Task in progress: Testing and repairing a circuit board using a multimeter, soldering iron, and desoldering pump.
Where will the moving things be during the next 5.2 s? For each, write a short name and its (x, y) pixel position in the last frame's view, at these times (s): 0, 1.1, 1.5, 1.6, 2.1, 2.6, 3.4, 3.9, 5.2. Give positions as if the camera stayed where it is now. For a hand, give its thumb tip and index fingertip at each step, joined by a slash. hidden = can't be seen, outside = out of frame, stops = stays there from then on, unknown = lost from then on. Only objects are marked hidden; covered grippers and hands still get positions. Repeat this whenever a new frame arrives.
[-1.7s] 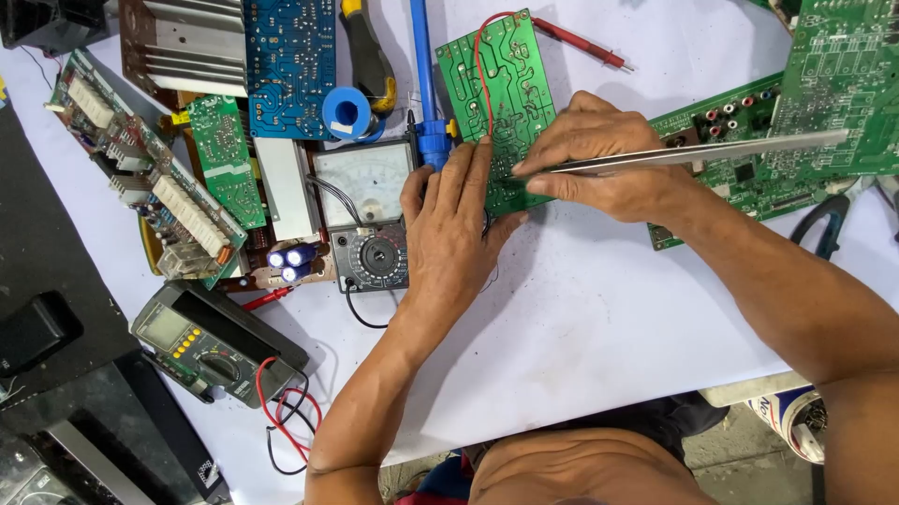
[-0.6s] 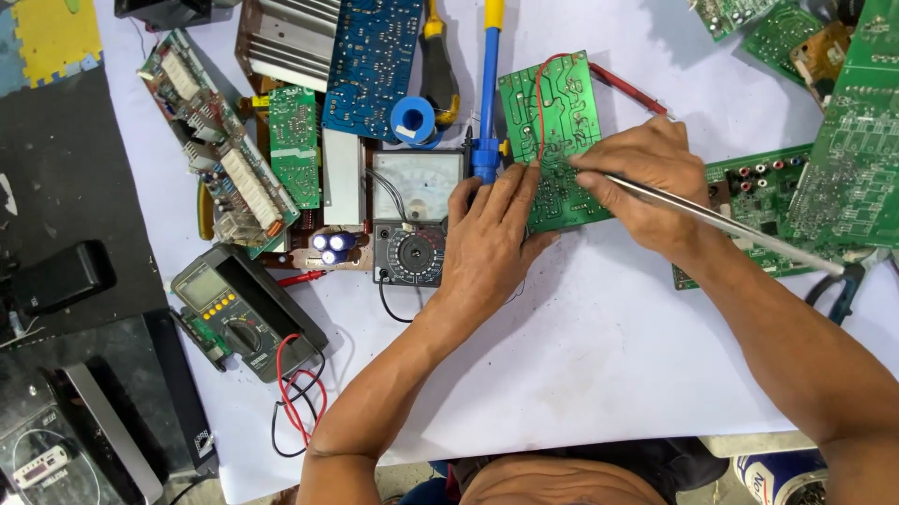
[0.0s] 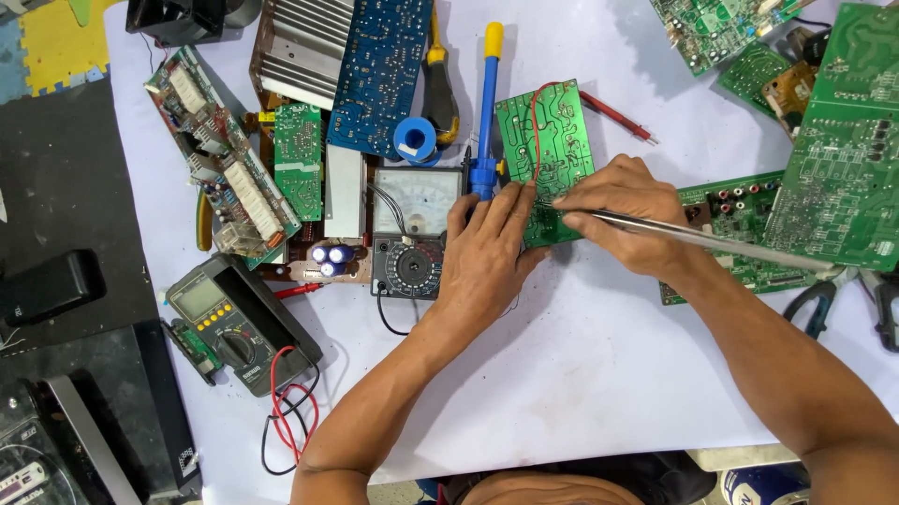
small green circuit board: (546, 161) (548, 161) (550, 171) (558, 172) (555, 162) (567, 169) (563, 172) stops
long metal tweezers: (692, 237) (678, 258) (686, 249) (674, 253) (678, 254) (670, 249) (669, 256) (682, 249) (681, 261)
left hand: (544, 250)/(533, 186) (547, 253)/(539, 192) (550, 262)/(529, 173) (556, 256)/(523, 167) (545, 251)/(524, 178) (552, 252)/(527, 183) (547, 237)/(513, 217) (552, 242)/(514, 240) (552, 242)/(512, 244)
right hand: (562, 213)/(558, 210) (571, 212)/(567, 204) (558, 225)/(555, 221) (556, 230)/(553, 219) (557, 224)/(561, 219) (565, 218)/(560, 210) (571, 206)/(572, 195) (579, 193)/(577, 183) (577, 203)/(577, 198)

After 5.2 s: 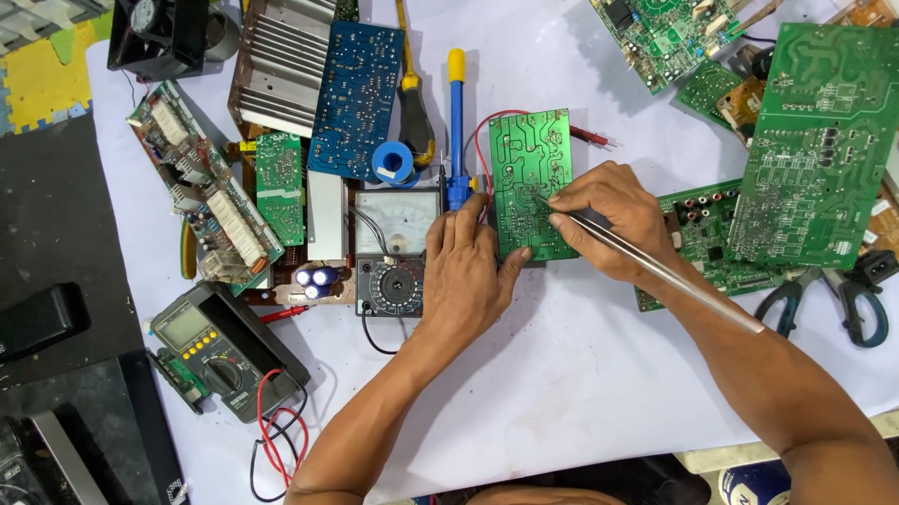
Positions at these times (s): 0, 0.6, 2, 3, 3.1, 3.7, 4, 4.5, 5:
small green circuit board: (534, 185) (533, 183) (540, 196) stops
long metal tweezers: (652, 267) (686, 236) (701, 216) (597, 276) (597, 289) (637, 337) (654, 313) (690, 232) (680, 235)
red test probe with lead: (587, 135) (587, 135) (577, 128) (545, 145) (567, 165) (569, 258) (565, 236) (486, 199) (492, 199)
black test probe with lead: (442, 189) (442, 189) hidden (454, 206) (458, 230) (460, 253) (462, 264) (464, 284) (464, 284)
blue and yellow desoldering pump: (458, 188) (458, 188) (453, 163) stops
left hand: (530, 253)/(493, 256) (531, 252)/(494, 257) (520, 193)/(496, 218) (555, 349)/(524, 346) (570, 384)/(532, 373) (521, 245)/(535, 235) (513, 231)/(514, 227) (500, 224)/(505, 211) (513, 216)/(512, 199)
right hand: (551, 214)/(551, 210) (568, 197)/(569, 197) (566, 212)/(567, 210) (537, 223)/(546, 170) (539, 228)/(557, 181) (537, 277)/(549, 240) (553, 248)/(553, 227) (557, 212)/(554, 196) (550, 227)/(550, 215)

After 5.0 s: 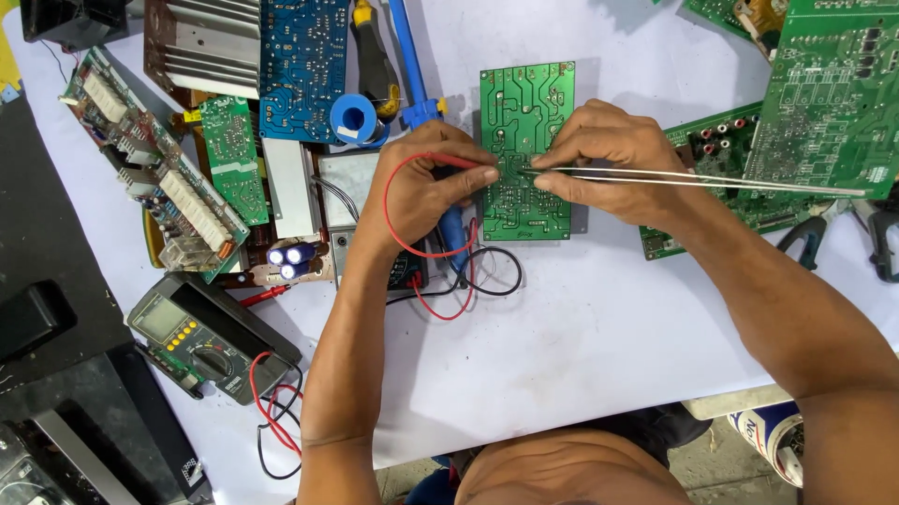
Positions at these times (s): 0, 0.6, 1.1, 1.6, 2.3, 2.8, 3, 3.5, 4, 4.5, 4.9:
small green circuit board: (527, 151) (527, 153) (524, 145) (523, 140) (521, 127) (518, 125) stops
long metal tweezers: (691, 180) (695, 169) (694, 165) (702, 144) (703, 140) (706, 151) (692, 164) (717, 135) (717, 143) (712, 139) (693, 164)
red test probe with lead: (457, 161) (460, 164) (454, 151) (456, 158) (458, 156) (461, 155) (456, 146) (455, 145) stops
left hand: (496, 171)/(494, 152) (503, 179)/(501, 162) (495, 169)/(490, 167) (495, 171)/(493, 166) (499, 170)/(499, 162) (501, 165)/(497, 153) (495, 153)/(493, 144) stops
right hand: (540, 180)/(539, 166) (540, 166)/(538, 157) (544, 171)/(542, 139) (545, 179)/(541, 164) (543, 172)/(543, 151) (550, 154)/(552, 137) (547, 153)/(548, 136) (554, 147)/(560, 148) (559, 152)/(566, 158) (554, 140)/(559, 141) (541, 156)/(542, 148)

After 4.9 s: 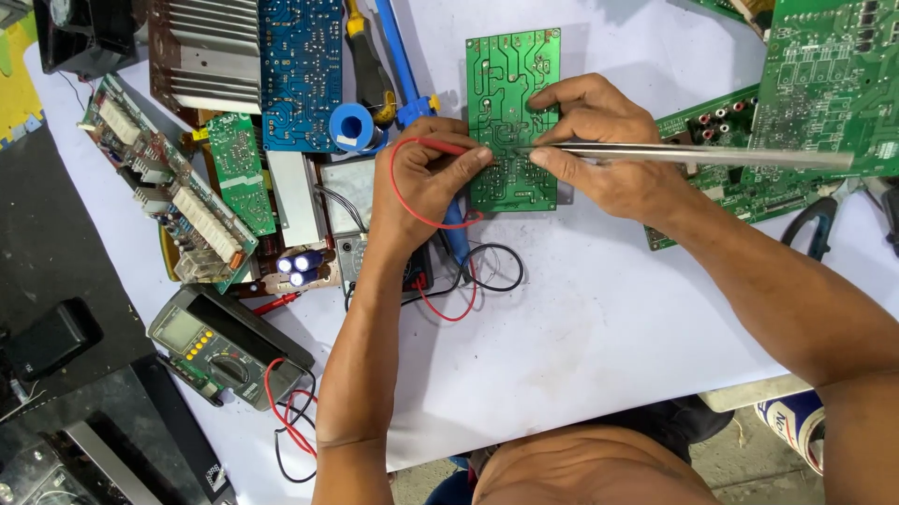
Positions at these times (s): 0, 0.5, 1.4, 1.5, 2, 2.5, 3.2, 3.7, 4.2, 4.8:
long metal tweezers: (688, 154) (649, 183) (661, 169) (639, 178) (648, 190) (674, 159) (712, 96) (710, 116) (704, 117) (713, 121)
left hand: (486, 152)/(485, 153) (490, 150)/(488, 151) (483, 136)/(484, 131) (491, 144)/(487, 136) (490, 150)/(490, 142) (489, 153)/(485, 146) (486, 144)/(485, 146) (493, 165)/(485, 160) (486, 153)/(481, 151) (481, 148)/(481, 144)
right hand: (536, 156)/(537, 148) (528, 159)/(532, 133) (535, 153)/(540, 149) (534, 151)/(536, 144) (535, 155)/(536, 145) (541, 151)/(544, 149) (559, 152)/(573, 163) (556, 151)/(563, 158) (548, 177)/(553, 167) (553, 154)/(558, 144)

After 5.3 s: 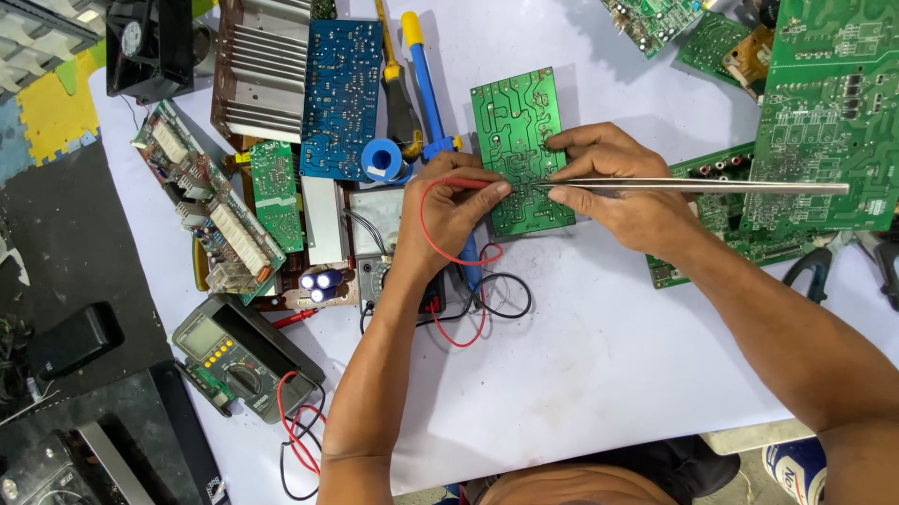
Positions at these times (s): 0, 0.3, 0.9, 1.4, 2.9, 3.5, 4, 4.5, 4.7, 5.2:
long metal tweezers: (691, 187) (687, 186) (686, 201) (691, 184) (695, 192) (699, 186) (684, 205) (592, 226) stops
red test probe with lead: (472, 182) (467, 179) (473, 184) (473, 180) (473, 191) (478, 190) (467, 187) (511, 268) stops
left hand: (502, 184)/(502, 175) (502, 178)/(502, 169) (509, 189)/(505, 183) (510, 180)/(509, 175) (507, 194)/(505, 178) (510, 192)/(505, 175) (502, 185)/(499, 171) (454, 217)/(507, 187) (455, 181)/(435, 199) (472, 202)/(443, 188)
right hand: (554, 193)/(554, 178) (550, 200)/(550, 188) (555, 185)/(558, 169) (552, 201)/(555, 187) (559, 178)/(563, 166) (559, 182)/(564, 171) (555, 184)/(559, 166) (644, 125)/(591, 121) (684, 97)/(687, 68) outside

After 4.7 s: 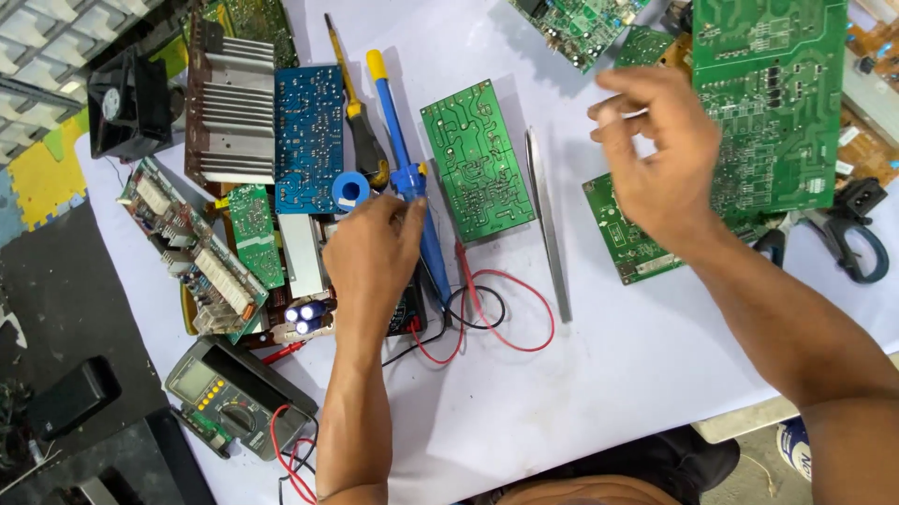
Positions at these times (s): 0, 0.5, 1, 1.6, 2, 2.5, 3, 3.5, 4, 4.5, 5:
blue and yellow desoldering pump: (409, 180) (421, 173) (354, 202) (545, 286) (489, 262) (289, 224) (333, 212) (382, 192) (548, 246) (564, 256) (484, 238)
orange soldering iron: hidden hidden (831, 16) (558, 194) (681, 85) (590, 185) (581, 194) (681, 99) (727, 55) (597, 174) (705, 61)
left hand: (420, 204)/(405, 223) (439, 222)/(413, 212) (403, 222)/(388, 201) (529, 300)/(513, 291) (513, 306)/(481, 239) (299, 217)/(287, 172) (299, 247)/(341, 164) (439, 179)/(409, 149) (536, 262)/(522, 244) (558, 269)/(540, 255) (509, 273)/(485, 228)
right hand: (604, 108)/(604, 83) outside (855, 47)/outside (572, 226)/(547, 184) (673, 83)/(677, 68) (560, 184)/(564, 176) (555, 192)/(558, 184) (705, 108)/(697, 76) (803, 113)/(721, 36) (638, 179)/(585, 153) (723, 56)/(703, 42)

